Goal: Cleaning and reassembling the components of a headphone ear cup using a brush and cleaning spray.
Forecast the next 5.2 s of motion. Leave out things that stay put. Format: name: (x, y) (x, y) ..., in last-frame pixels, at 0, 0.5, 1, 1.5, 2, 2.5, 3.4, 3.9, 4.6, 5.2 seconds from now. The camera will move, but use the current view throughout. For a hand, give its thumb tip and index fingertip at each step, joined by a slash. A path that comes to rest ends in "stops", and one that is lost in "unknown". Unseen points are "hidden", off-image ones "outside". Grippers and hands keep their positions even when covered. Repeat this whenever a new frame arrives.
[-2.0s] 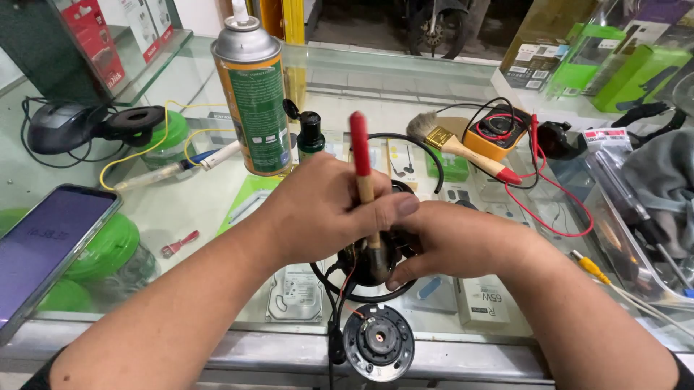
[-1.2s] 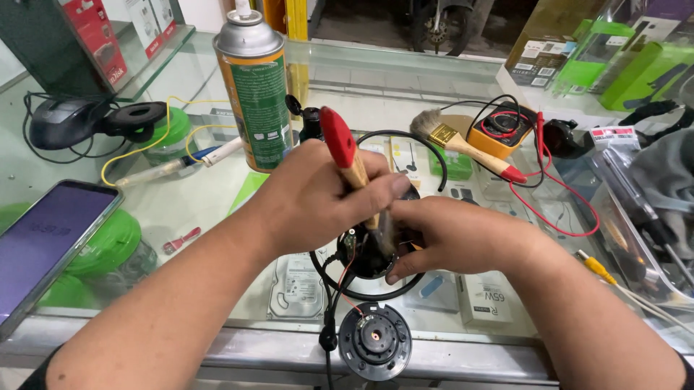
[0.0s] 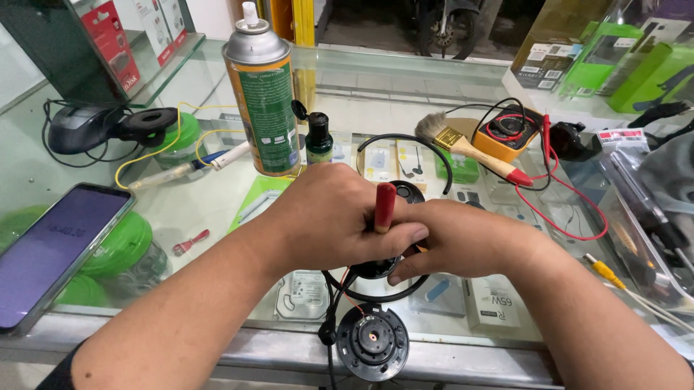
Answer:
wooden paintbrush with red handle tip: (384, 211) (379, 204) (378, 202) (326, 154) (295, 134) (302, 132) (318, 148) (316, 149) (342, 169) (363, 182)
disassembled black headset: (375, 258) (373, 256) (373, 254) (373, 241) (381, 211) (390, 203) (388, 207) (385, 206) (385, 209) (383, 220)
left hand: (413, 230)/(357, 234) (417, 218)/(386, 230) (416, 215)/(380, 229) (377, 143)/(372, 191) (334, 109)/(349, 157) (346, 116)/(330, 171) (361, 144)/(307, 176) (358, 133)/(312, 168) (398, 176)/(350, 193) (408, 195)/(400, 200)
right hand: (393, 284)/(377, 246) (394, 283)/(390, 249) (392, 283)/(397, 255) (395, 275)/(396, 235) (401, 239)/(399, 199) (388, 248)/(383, 176) (383, 246)/(376, 182) (379, 247)/(374, 181) (378, 248)/(373, 194) (376, 251)/(367, 193)

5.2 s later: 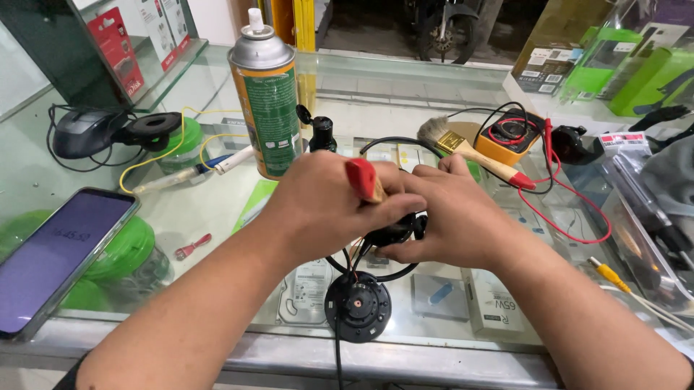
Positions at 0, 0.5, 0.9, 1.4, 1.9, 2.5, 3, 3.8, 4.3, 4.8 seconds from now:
wooden paintbrush with red handle tip: (370, 187) (357, 174) (310, 145) (326, 150) (310, 138) (325, 154) (333, 149) (346, 164) (288, 134) (281, 347)
disassembled black headset: (388, 225) (386, 220) (389, 207) (396, 207) (401, 193) (417, 183) (418, 185) (422, 202) (422, 184) (421, 195)
left hand: (415, 201)/(406, 206) (398, 182)/(375, 203) (357, 135)/(360, 184) (361, 137)/(370, 173) (345, 119)/(355, 148) (367, 136)/(388, 135) (377, 140)/(389, 147) (390, 153)/(400, 189) (333, 120)/(337, 169) (312, 379)/(324, 325)
right hand: (381, 257)/(372, 198) (382, 261)/(385, 205) (384, 248)/(380, 183) (399, 235)/(404, 182) (411, 224)/(403, 164) (418, 206)/(424, 141) (418, 213)/(409, 139) (415, 229)/(397, 157) (419, 214)/(409, 142) (424, 227)/(411, 156)

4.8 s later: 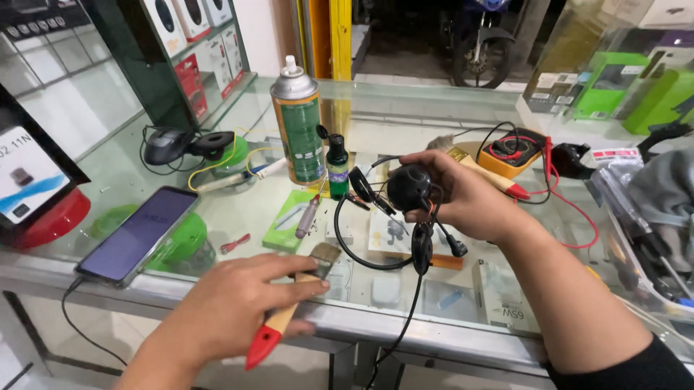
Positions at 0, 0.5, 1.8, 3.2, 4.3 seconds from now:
wooden paintbrush with red handle tip: (291, 303) (299, 304) (295, 265) stops
disassembled black headset: (408, 195) (409, 196) (418, 178) (409, 192) (409, 188)
small green flip-cap bottle: (337, 170) (337, 170) (336, 136) (386, 156) (287, 174)
left hand: (312, 327)/(323, 289) (296, 352)/(321, 295) (350, 147)/(329, 127) (381, 170)/(390, 141) (290, 175)/(278, 150)
right hand: (408, 220)/(402, 165) (409, 222)/(401, 167) (405, 205)/(428, 148) (401, 216)/(422, 169) (406, 213)/(417, 163)

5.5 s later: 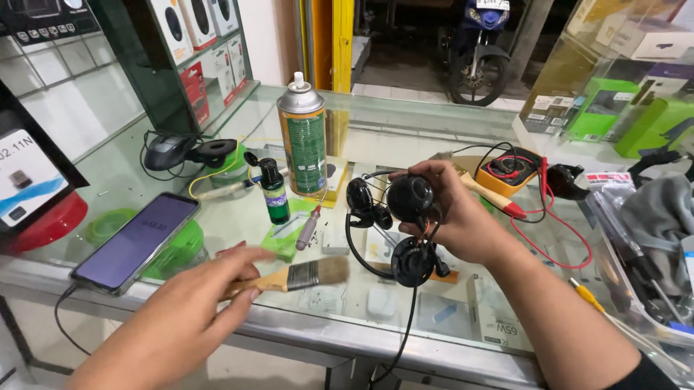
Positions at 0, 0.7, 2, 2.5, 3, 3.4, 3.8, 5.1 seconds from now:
wooden paintbrush with red handle tip: (276, 281) (365, 146) (345, 143) (361, 172) (351, 171) (346, 178) (349, 186) (352, 166)
disassembled black headset: (408, 206) (400, 201) (403, 208) (402, 212) (411, 203) (422, 197) (422, 202) (416, 200)
left hand: (253, 292)/(277, 262) (392, 155)/(384, 150) (365, 132)/(367, 152) (381, 162)/(374, 181) (367, 166)/(366, 185) (369, 166)/(383, 180) (371, 180)/(379, 200) (369, 156)/(381, 173)
right hand: (404, 229)/(415, 176) (394, 223)/(405, 172) (396, 236)/(396, 181) (393, 234)/(390, 184) (403, 230)/(403, 177) (414, 223)/(409, 172) (421, 231)/(407, 179) (410, 228)/(406, 170)

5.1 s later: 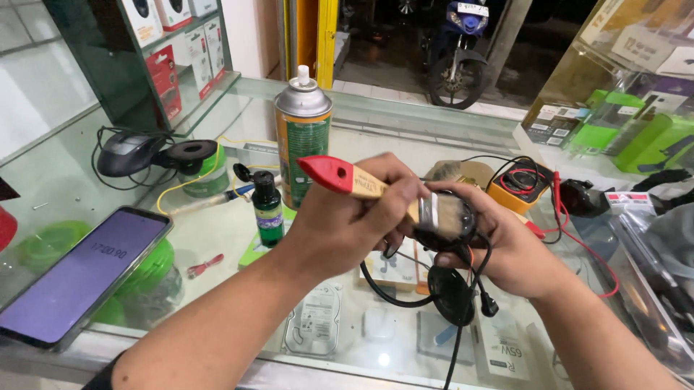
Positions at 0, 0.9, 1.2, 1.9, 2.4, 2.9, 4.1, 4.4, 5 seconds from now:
wooden paintbrush with red handle tip: (380, 192) (357, 170) (376, 188) (357, 166) (357, 183) (367, 190) (361, 188) (366, 187) (360, 172)
disassembled black headset: (442, 227) (437, 232) (439, 236) (421, 242) (448, 223) (466, 216) (458, 219) (464, 218) (458, 218)
left hand: (414, 185)/(422, 204) (388, 155)/(398, 183) (413, 183)/(419, 209) (388, 152)/(386, 183) (380, 170)/(392, 197) (395, 181)/(411, 199) (390, 177)/(403, 192) (401, 181)/(414, 185) (390, 165)/(397, 166)
right hand: (436, 261)/(428, 190) (431, 264)/(428, 192) (430, 269)/(423, 199) (420, 275)/(416, 205) (441, 256)/(434, 183) (462, 244)/(450, 177) (448, 247)/(445, 183) stops

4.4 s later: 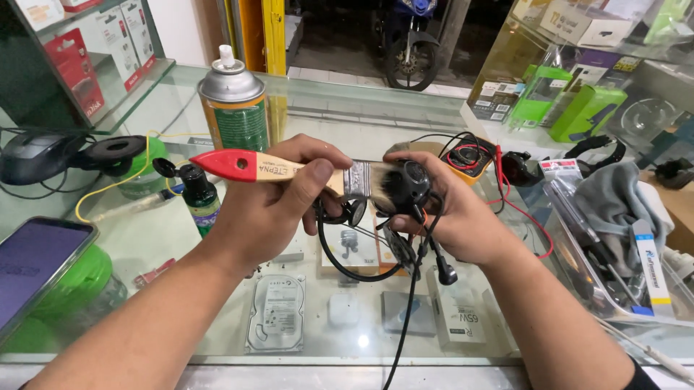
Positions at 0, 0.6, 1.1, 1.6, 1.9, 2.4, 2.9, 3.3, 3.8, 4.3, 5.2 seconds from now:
wooden paintbrush with red handle tip: (298, 174) (294, 160) (258, 170) (272, 169) (283, 169) (292, 169) (177, 363) (185, 372) (204, 345) (204, 345) hidden
disassembled black headset: (404, 197) (399, 198) (350, 235) (335, 253) (335, 255) (338, 261) (339, 261) (339, 260) (341, 259) (347, 259) (340, 257)
green and orange spray can: (235, 112) (235, 112) (235, 112) (235, 112) (235, 112) (235, 112) (235, 112) (235, 112) (235, 112) (256, 145) outside
left hand: (328, 164)/(347, 169) (319, 149)/(331, 151) (292, 147)/(310, 156) (303, 154)/(319, 158) (315, 157)/(330, 162) (325, 161)/(331, 154) (189, 370)/(217, 320) outside/(207, 337) outside/(187, 279) (288, 115)/(211, 68) outside/(184, 323)
right hand: (392, 223)/(389, 162) (394, 226)/(388, 163) (369, 269)/(340, 196) (401, 288)/(383, 258) (397, 350)/(376, 287) (394, 312)/(378, 283) (401, 309)/(363, 280) (395, 280)/(365, 273) (395, 258)/(366, 275) (405, 258)/(377, 284) (402, 268)/(366, 274)

